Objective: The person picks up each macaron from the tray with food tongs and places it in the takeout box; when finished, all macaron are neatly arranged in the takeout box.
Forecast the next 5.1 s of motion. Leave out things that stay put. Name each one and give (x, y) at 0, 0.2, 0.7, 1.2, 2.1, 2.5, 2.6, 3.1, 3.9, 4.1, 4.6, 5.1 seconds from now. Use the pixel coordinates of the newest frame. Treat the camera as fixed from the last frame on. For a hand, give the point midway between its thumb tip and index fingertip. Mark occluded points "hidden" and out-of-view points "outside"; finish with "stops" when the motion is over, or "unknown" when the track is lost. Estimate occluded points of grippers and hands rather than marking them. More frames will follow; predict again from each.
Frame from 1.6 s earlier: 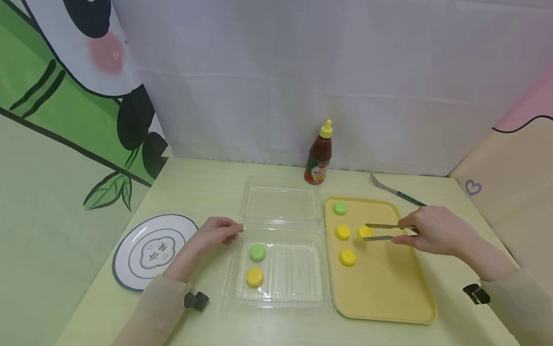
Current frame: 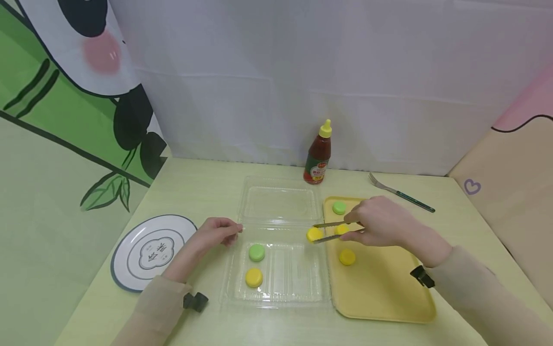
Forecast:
metal food tongs: (339, 230) (333, 232) (319, 237) (310, 241) (303, 244) (303, 244) (303, 244) (302, 245) (304, 241) (307, 240) (321, 232) (340, 226)
yellow macaron: (314, 235) (309, 237) (296, 243) (288, 248) (282, 251) stops
right hand: (344, 236) (336, 239) (321, 241) (313, 245) (305, 247) (305, 248) (304, 248) (304, 248) (303, 245) (306, 243) (324, 238) (342, 234)

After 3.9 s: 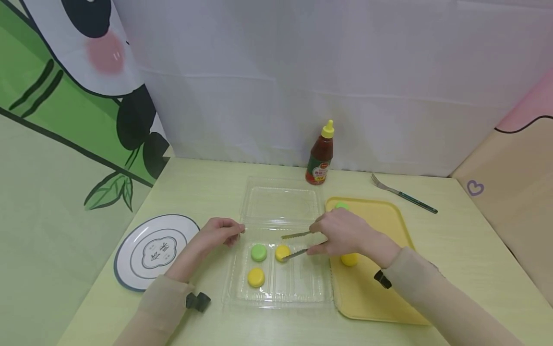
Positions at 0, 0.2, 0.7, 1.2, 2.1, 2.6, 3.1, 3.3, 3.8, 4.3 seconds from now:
metal food tongs: (306, 242) (309, 240) (323, 233) (342, 227) (370, 241) (373, 250) stops
right hand: (304, 245) (307, 244) (326, 239) (344, 235) (367, 248) (370, 256) (376, 261) stops

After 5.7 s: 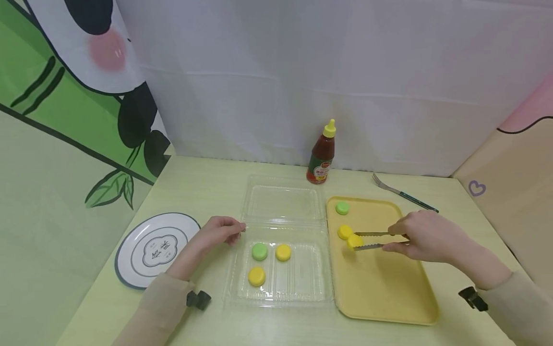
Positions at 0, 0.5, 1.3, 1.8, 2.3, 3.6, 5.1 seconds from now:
metal food tongs: (382, 239) (373, 235) (338, 240) (323, 248) (314, 254) (305, 267) (307, 265)
yellow macaron: (355, 241) (346, 237) (313, 245) (297, 255) (289, 262) (282, 276) (282, 276)
right hand: (386, 247) (379, 241) (342, 246) (326, 253) (316, 258) (308, 270) (306, 266)

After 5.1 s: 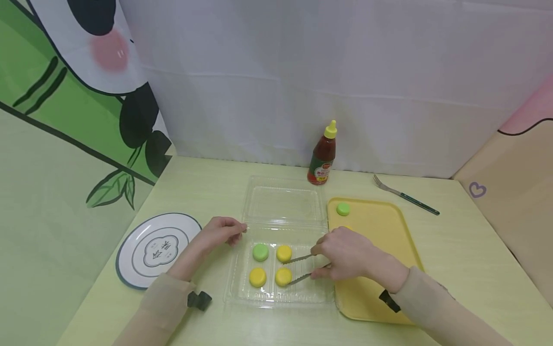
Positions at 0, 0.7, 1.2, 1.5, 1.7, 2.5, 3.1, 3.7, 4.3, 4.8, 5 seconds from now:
metal food tongs: (308, 266) (320, 254) (331, 241) (342, 232) (346, 229) (365, 221) (369, 225) (370, 230) stops
right hand: (307, 267) (317, 256) (334, 248) (341, 239) (348, 237) (367, 229) (365, 232) (365, 234) (365, 235) (369, 237) (370, 237)

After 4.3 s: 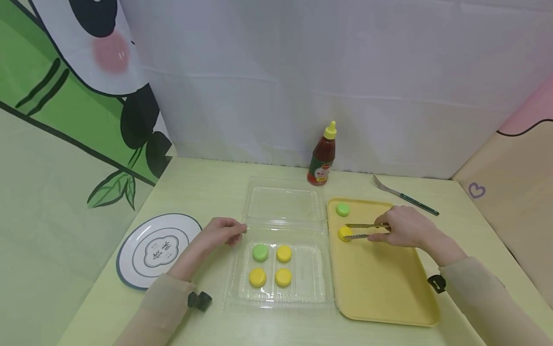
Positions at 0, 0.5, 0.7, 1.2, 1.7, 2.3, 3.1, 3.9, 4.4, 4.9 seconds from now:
metal food tongs: (370, 231) (370, 231) (370, 231) (372, 229) (374, 226) (373, 225) (361, 226) (343, 235) (336, 241) (332, 244)
yellow macaron: (346, 234) (346, 234) (346, 234) (347, 232) (350, 227) (348, 225) (335, 227) (319, 239) (311, 245) (309, 249)
right hand: (365, 236) (369, 238) (370, 237) (370, 236) (375, 233) (377, 231) (367, 232) (349, 241) (340, 246) (336, 250)

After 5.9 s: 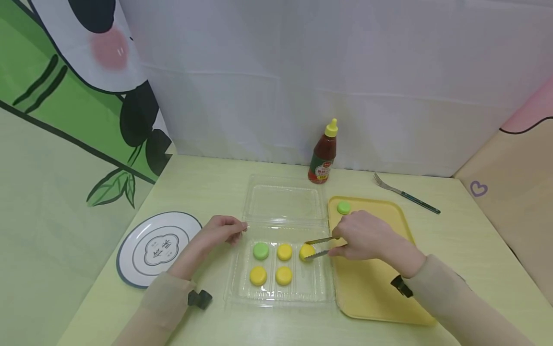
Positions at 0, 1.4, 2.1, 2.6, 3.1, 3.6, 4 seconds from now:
metal food tongs: (329, 245) (328, 246) (330, 242) (335, 234) (344, 221) (355, 210) (365, 204)
right hand: (331, 250) (330, 250) (330, 248) (335, 241) (348, 228) (354, 217) (361, 209)

